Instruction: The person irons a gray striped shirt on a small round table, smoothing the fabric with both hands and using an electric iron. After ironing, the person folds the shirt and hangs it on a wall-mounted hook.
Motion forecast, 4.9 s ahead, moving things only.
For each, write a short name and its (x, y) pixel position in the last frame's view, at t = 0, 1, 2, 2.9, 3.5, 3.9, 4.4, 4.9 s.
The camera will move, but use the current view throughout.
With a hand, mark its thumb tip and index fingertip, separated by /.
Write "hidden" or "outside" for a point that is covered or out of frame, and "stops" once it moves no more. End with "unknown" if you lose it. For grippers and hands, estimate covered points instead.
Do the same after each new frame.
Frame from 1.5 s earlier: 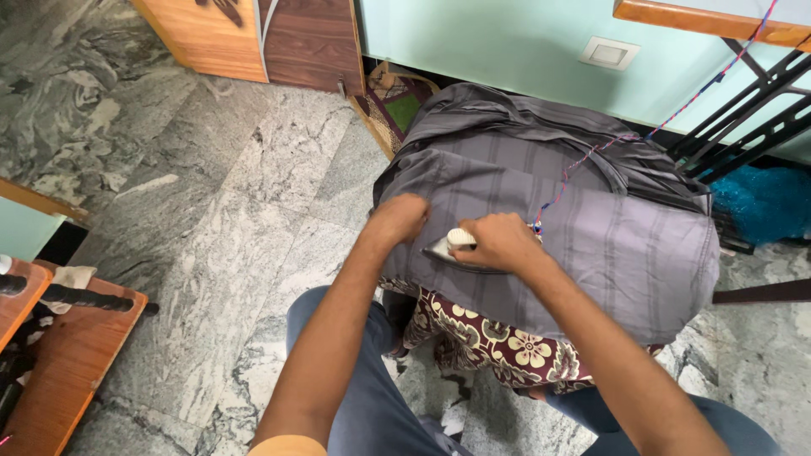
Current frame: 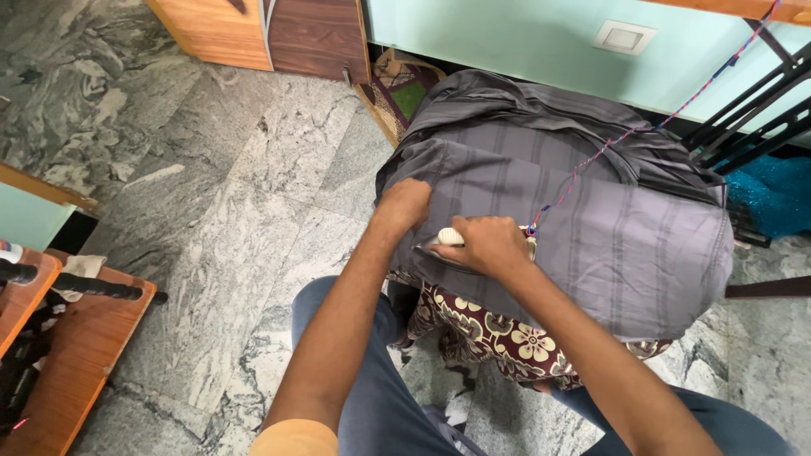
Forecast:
cream electric iron: (476, 250) (493, 235) (500, 216) (516, 261) (532, 233) (553, 288) (590, 254) (609, 284)
left hand: (416, 211)/(418, 205) (417, 208)/(421, 201) (436, 202)/(441, 177) (436, 217)/(443, 197) (444, 225)/(443, 197) (449, 227)/(443, 203) (491, 250)/(489, 221) (489, 255)/(489, 227)
right hand: (430, 252)/(461, 235) (453, 223)/(487, 211) (459, 202)/(487, 193) (478, 257)/(508, 243) (492, 222)/(521, 214) (512, 283)/(544, 273) (550, 244)/(582, 235) (568, 276)/(601, 271)

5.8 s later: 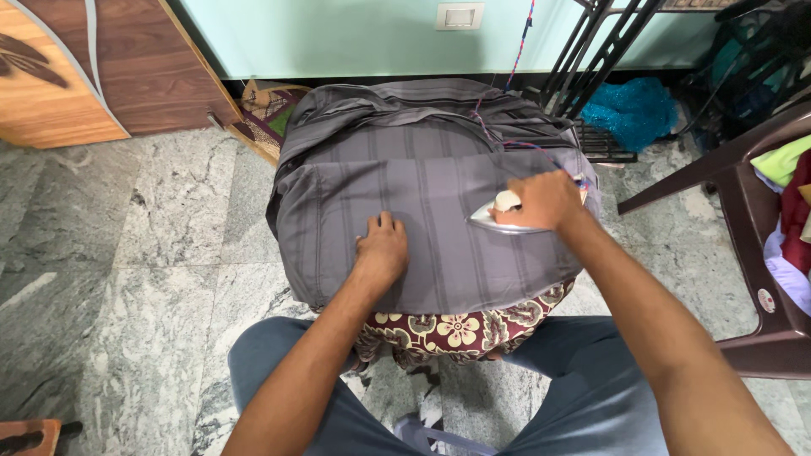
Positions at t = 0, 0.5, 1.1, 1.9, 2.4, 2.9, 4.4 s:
cream electric iron: (527, 209) (556, 250) (555, 228) (579, 259) (574, 228) (563, 216) (499, 287)
right hand: (493, 217)/(520, 199) (522, 258)/(544, 238) (520, 233)/(548, 217) (547, 264)/(578, 252) (540, 232)/(568, 222) (526, 210)/(557, 204) (461, 290)/(490, 272)

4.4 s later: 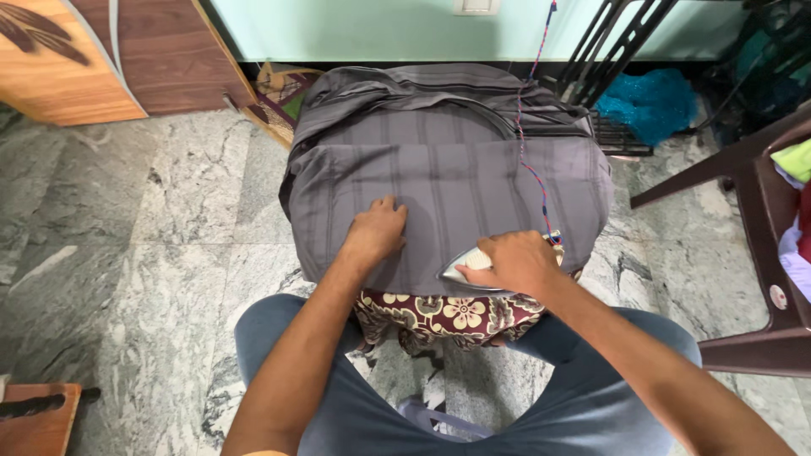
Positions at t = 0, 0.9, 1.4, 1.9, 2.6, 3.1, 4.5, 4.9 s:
cream electric iron: (499, 269) (512, 222) (510, 227) stops
left hand: (400, 243)/(399, 215) (480, 292)/(487, 279) (447, 283)/(446, 272) (452, 284)/(453, 275) (461, 297)/(457, 287) (451, 295)/(452, 286) (438, 313)/(470, 294) (428, 322)/(472, 296)
right hand: (462, 270)/(491, 253) (481, 219)/(509, 208) (491, 228)/(503, 194) (482, 291)/(479, 279) (485, 296)/(482, 289) (474, 295)/(472, 285) (503, 305)/(481, 294) (520, 313)/(481, 295)

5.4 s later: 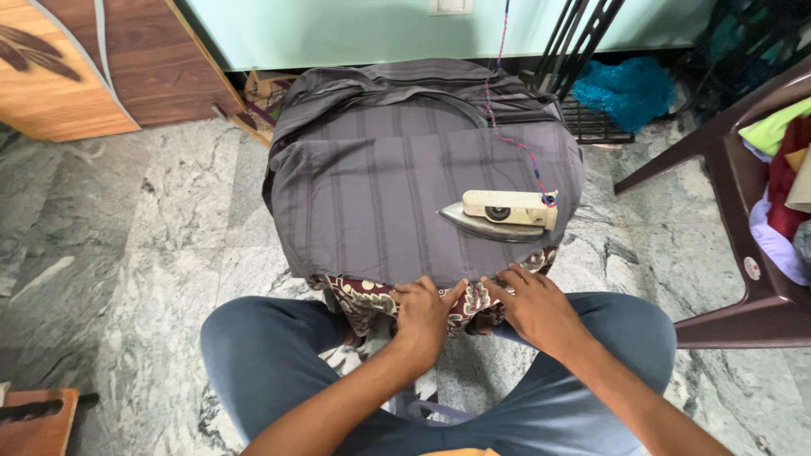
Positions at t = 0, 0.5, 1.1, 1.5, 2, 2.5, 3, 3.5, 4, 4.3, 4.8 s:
gray striped shirt: (423, 170) (422, 177) (431, 183) (432, 181) (436, 179) (438, 178) (436, 180) (434, 178) (433, 179) (426, 180) (420, 174)
left hand: (429, 313)/(460, 275) (494, 335)/(489, 282) (488, 307)/(516, 275) (515, 298)/(520, 276) (528, 284)/(536, 267) (530, 280)/(532, 274) (532, 277)/(531, 270) (536, 279)/(532, 270) (535, 302)/(545, 267) (533, 306)/(539, 265) (520, 299)/(524, 263)
right hand: (509, 309)/(486, 277) (527, 293)/(521, 281) (540, 262)/(538, 269) (544, 262)/(543, 270) (553, 260)/(548, 267) (559, 256)/(552, 262) (562, 255)/(556, 261) (563, 254)/(557, 260) (562, 254)/(559, 261) (565, 251)/(564, 257) (514, 209)/(513, 182)

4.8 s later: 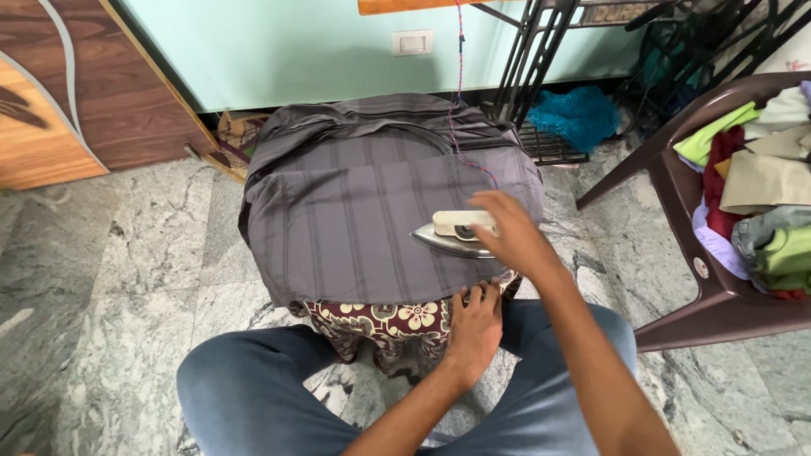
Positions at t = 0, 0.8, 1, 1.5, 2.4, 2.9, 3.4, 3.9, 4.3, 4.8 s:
cream electric iron: (466, 233) (502, 251) (501, 257) (481, 267) (444, 273) (444, 275) (443, 277) (414, 282) (399, 287) (395, 290)
left hand: (491, 313)/(492, 277) (490, 326)/(487, 283) (488, 320)/(484, 291) (448, 294)/(446, 281) (360, 309)/(351, 299) (374, 292)/(377, 300) (376, 293)/(377, 307) (374, 296)/(367, 301) (326, 284)/(326, 286) (299, 289)/(299, 298)
right hand: (478, 227)/(475, 202) (488, 248)/(496, 229) (473, 245)/(502, 247) (454, 243)/(473, 240) (414, 253)/(433, 247) (414, 257)/(432, 252) (412, 256)/(435, 255) (385, 257)/(406, 257) (365, 265)/(388, 263) (355, 274)/(379, 269)

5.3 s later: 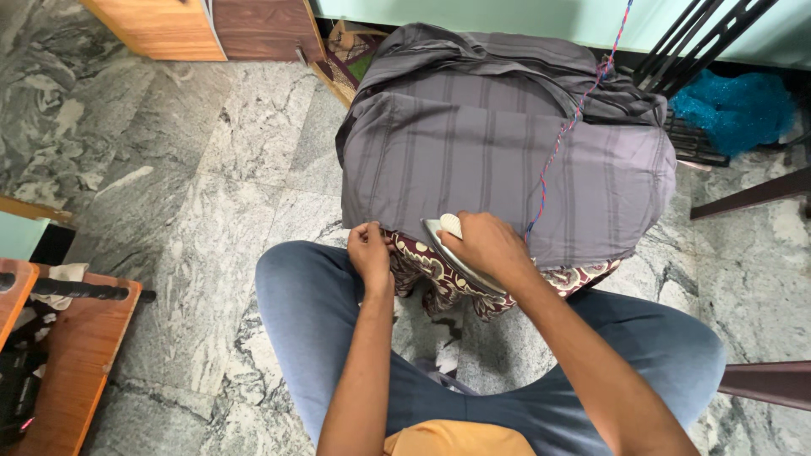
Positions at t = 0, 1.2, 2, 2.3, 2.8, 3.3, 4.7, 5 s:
cream electric iron: (469, 253) (470, 243) (470, 244) (464, 244) (476, 236) (476, 238) (451, 242) (444, 246)
left hand: (374, 224)/(375, 226) (422, 236)/(393, 223) (432, 243)/(421, 233) (432, 242)/(418, 233) (443, 250)/(424, 233) (451, 257)/(432, 228) (404, 231)/(392, 224) (373, 217)/(365, 220)
right hand: (441, 235)/(459, 227) (443, 217)/(467, 214) (442, 219)/(465, 219) (438, 217)/(463, 216) (454, 209)/(479, 212) (453, 212)/(478, 214) (427, 216)/(449, 217) (417, 222)/(442, 222)

